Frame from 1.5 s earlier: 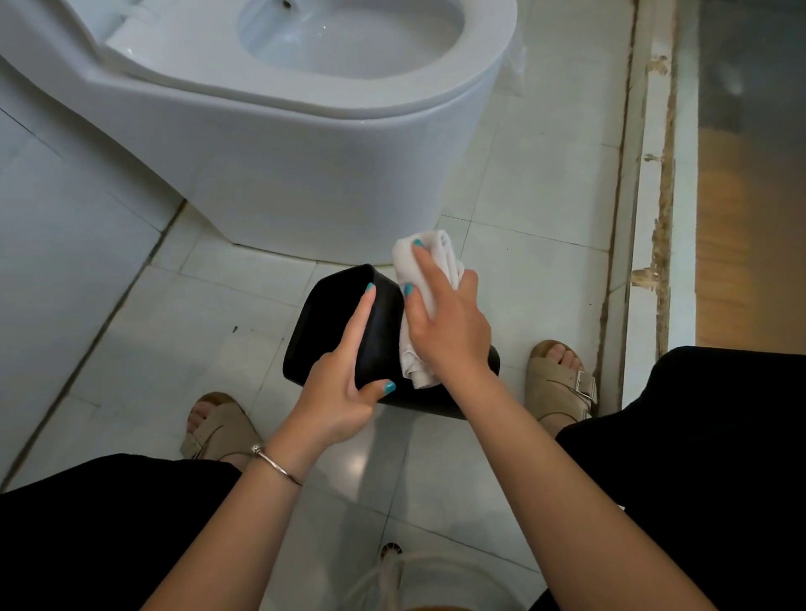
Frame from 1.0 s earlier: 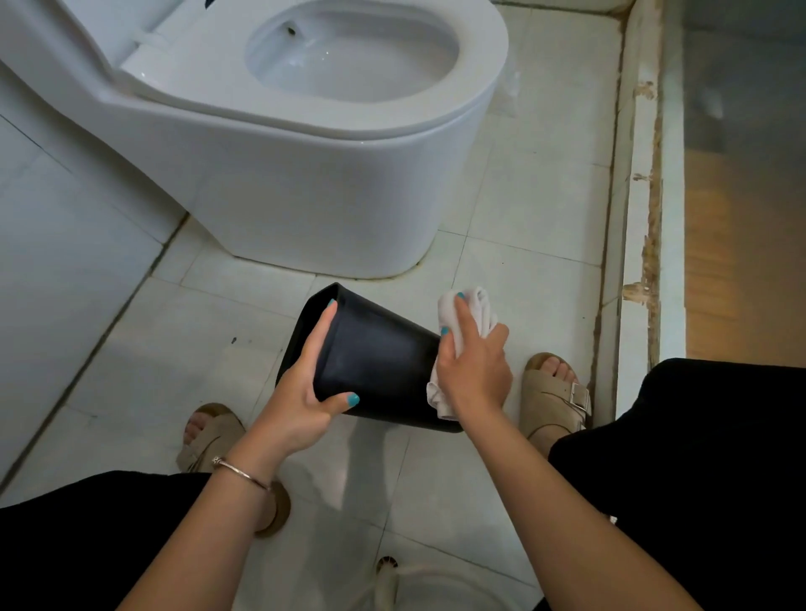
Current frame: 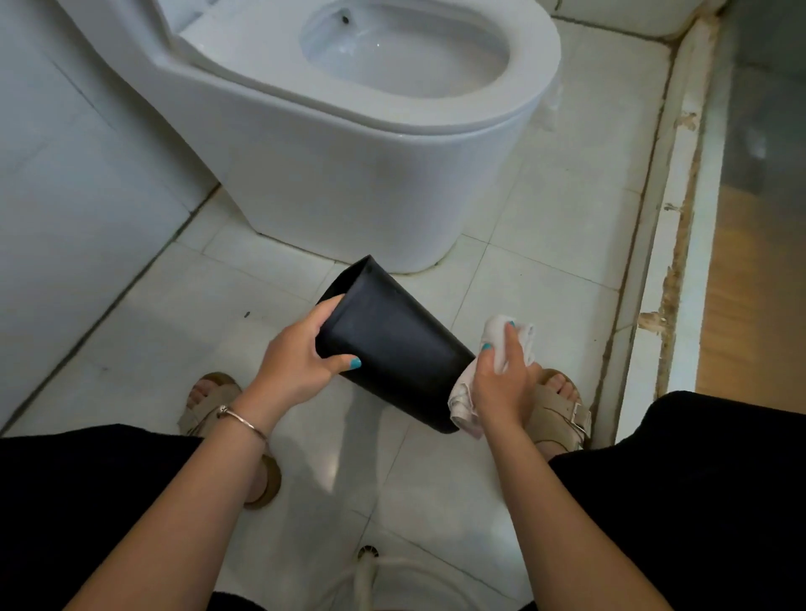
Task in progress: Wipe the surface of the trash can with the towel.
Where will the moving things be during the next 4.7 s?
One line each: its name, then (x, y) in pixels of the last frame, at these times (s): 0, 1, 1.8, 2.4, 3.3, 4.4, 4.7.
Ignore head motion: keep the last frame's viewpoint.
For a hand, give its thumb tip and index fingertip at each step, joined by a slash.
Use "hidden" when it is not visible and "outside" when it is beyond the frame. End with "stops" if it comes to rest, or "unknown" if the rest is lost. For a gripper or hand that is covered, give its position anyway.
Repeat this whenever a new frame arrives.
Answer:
black trash can: (393, 346) (379, 340) (393, 357) (404, 352) (391, 372) (382, 352) (374, 354)
white towel: (489, 372) (414, 345) (450, 347) (457, 348) (459, 343) (465, 345) (466, 345)
left hand: (359, 361)/(348, 292) (368, 348)/(360, 302) (394, 342)/(379, 303) (405, 306)/(392, 281) (401, 319)/(374, 341) (389, 357)/(370, 271) (360, 367)/(375, 272)
right hand: (493, 346)/(512, 325) (401, 343)/(402, 298) (455, 326)/(470, 295) (465, 324)/(481, 296) (468, 319)/(486, 288) (475, 323)/(491, 294) (478, 321)/(493, 294)

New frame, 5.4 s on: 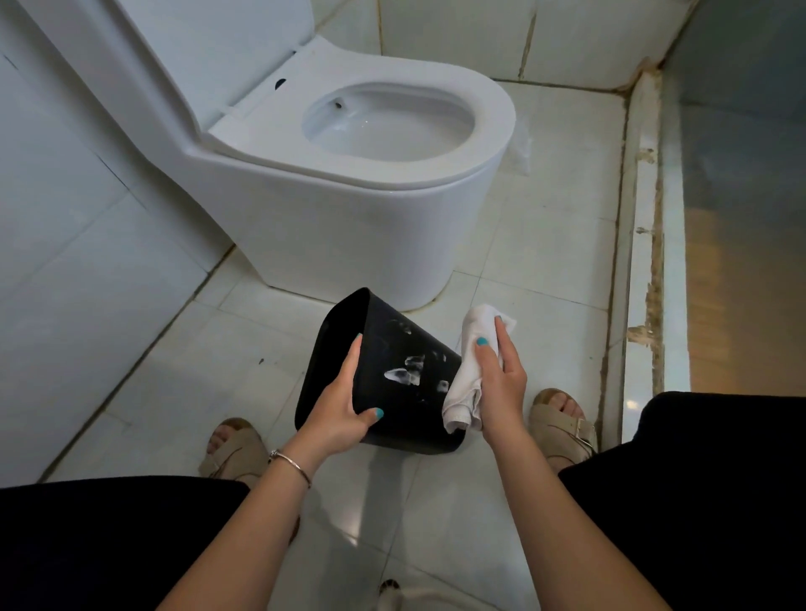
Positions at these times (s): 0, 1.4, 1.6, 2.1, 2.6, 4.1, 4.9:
black trash can: (383, 374) (377, 371) (378, 370) (372, 372) (365, 376) (359, 374) (364, 369)
white towel: (472, 365) (443, 403) (444, 415) (443, 392) (439, 398) (428, 377) (428, 405)
left hand: (381, 412)/(359, 333) (372, 410)/(344, 336) (371, 412)/(345, 336) (370, 414)/(341, 338) (357, 418)/(330, 343) (348, 415)/(315, 339) (354, 408)/(323, 331)
right hand: (482, 344)/(494, 319) (432, 392)/(440, 357) (432, 403)/(438, 367) (434, 374)/(439, 347) (431, 383)/(432, 356) (422, 367)/(415, 336) (420, 393)/(413, 360)

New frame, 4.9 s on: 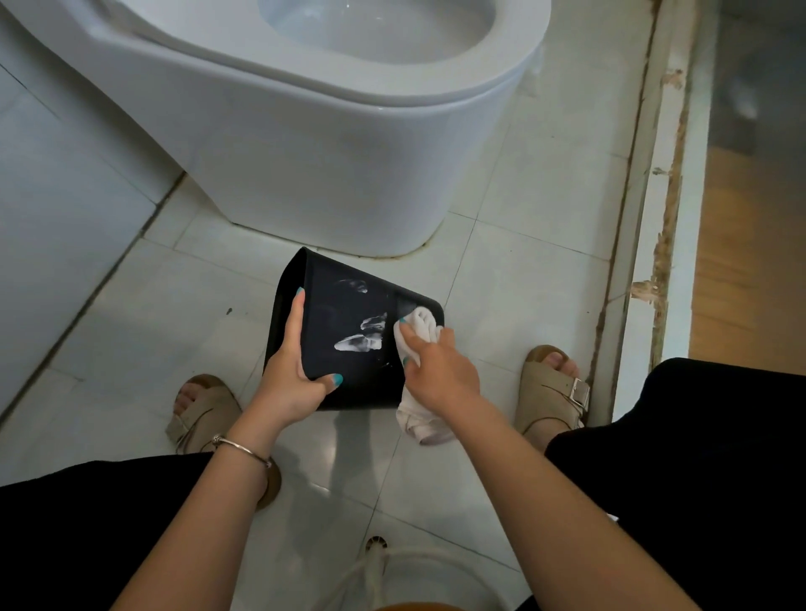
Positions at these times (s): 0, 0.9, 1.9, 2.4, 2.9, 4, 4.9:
white towel: (419, 369) (423, 381) (430, 354) (411, 358) (403, 358) (400, 367) (403, 372)
left hand: (337, 376)/(298, 288) (342, 377)/(305, 288) (352, 377)/(311, 292) (369, 374)/(333, 284) (367, 376)/(331, 286) (348, 380)/(316, 288) (348, 375)/(314, 287)
right hand: (411, 356)/(404, 319) (416, 371)/(415, 331) (420, 341)/(427, 304) (406, 332)/(414, 303) (395, 329)/(401, 300) (389, 344)/(392, 313) (393, 349)/(391, 317)

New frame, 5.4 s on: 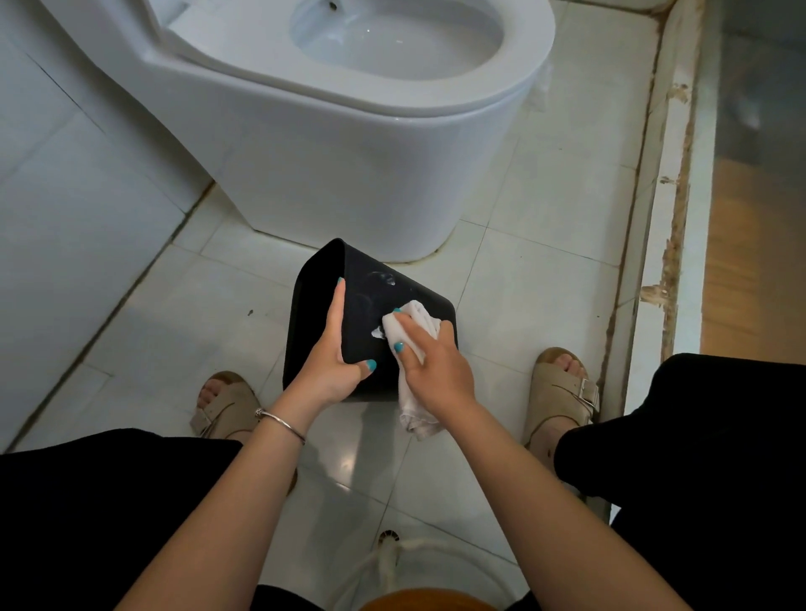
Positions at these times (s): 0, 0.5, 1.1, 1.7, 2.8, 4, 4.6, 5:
black trash can: (365, 322) (364, 325) (361, 327) (360, 327) (374, 336) (374, 328) (380, 321) (379, 323)
white towel: (413, 360) (412, 362) (422, 371) (419, 374) (399, 311) (433, 312) (412, 293) (437, 311)
left hand: (373, 363)/(340, 281) (364, 364)/(330, 283) (363, 365)/(327, 284) (361, 368)/(325, 286) (383, 382)/(348, 298) (374, 374)/(344, 292) (380, 368)/(356, 287) (375, 368)/(351, 287)
right hand: (405, 341)/(403, 308) (402, 345)/(397, 313) (410, 354)/(406, 321) (409, 358)/(406, 322) (379, 300)/(396, 262) (422, 298)/(426, 266) (402, 280)/(405, 247) (428, 294)/(437, 263)

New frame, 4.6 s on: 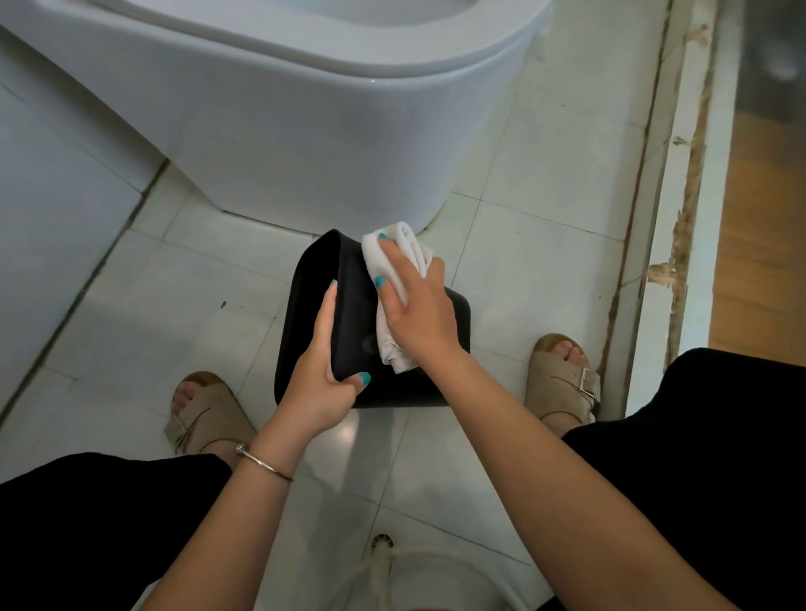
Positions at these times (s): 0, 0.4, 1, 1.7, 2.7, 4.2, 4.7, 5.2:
black trash can: (361, 325) (360, 326) (366, 323) (366, 324) (361, 323) (351, 319) stops
white towel: (397, 290) (427, 307) (441, 302) (452, 311) (454, 321) (428, 316) (375, 282) (431, 318)
left hand: (364, 377)/(332, 287) (358, 378)/(326, 287) (365, 377)/(331, 287) (364, 377)/(328, 287) (346, 372)/(311, 285) (339, 364)/(300, 278) (342, 368)/(308, 277) (344, 362)/(311, 271)
right hand: (384, 276)/(387, 237) (415, 288)/(424, 252) (428, 284)/(438, 251) (443, 295)/(451, 263) (445, 306)/(450, 275) (421, 302)/(423, 268) (368, 270)/(368, 233) (427, 295)/(433, 265)

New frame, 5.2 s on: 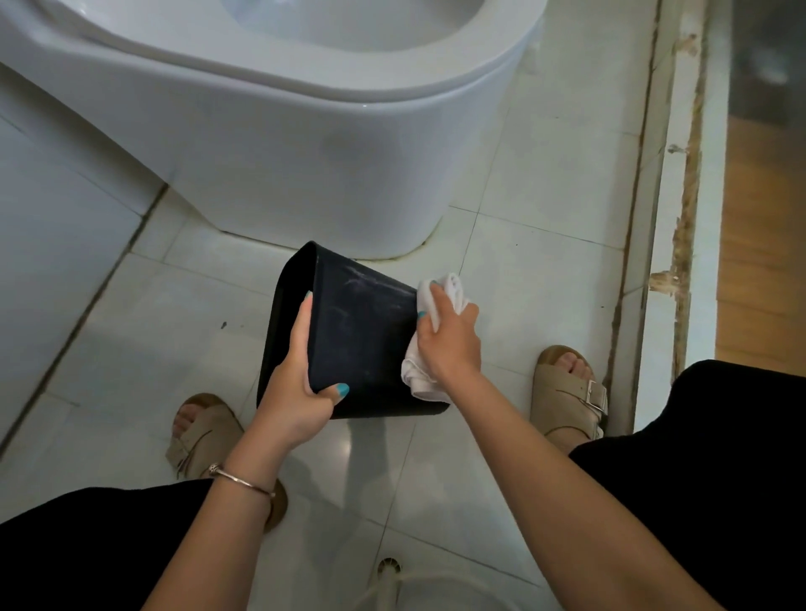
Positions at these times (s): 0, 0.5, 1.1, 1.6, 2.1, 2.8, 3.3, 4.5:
white towel: (432, 334) (421, 333) (404, 336) (379, 342) (428, 360) (385, 337) (342, 345) (436, 352)
left hand: (345, 382)/(309, 292) (343, 384)/(300, 298) (346, 385)/(307, 297) (347, 383)/(311, 293) (344, 393)/(289, 319) (344, 400)/(291, 317) (343, 396)/(302, 315) (330, 391)/(290, 303)
right hand: (427, 311)/(433, 280) (411, 317)/(408, 279) (395, 329)/(386, 289) (368, 346)/(354, 301) (416, 353)/(412, 315) (353, 341)/(379, 285) (327, 351)/(333, 296) (422, 342)/(435, 305)

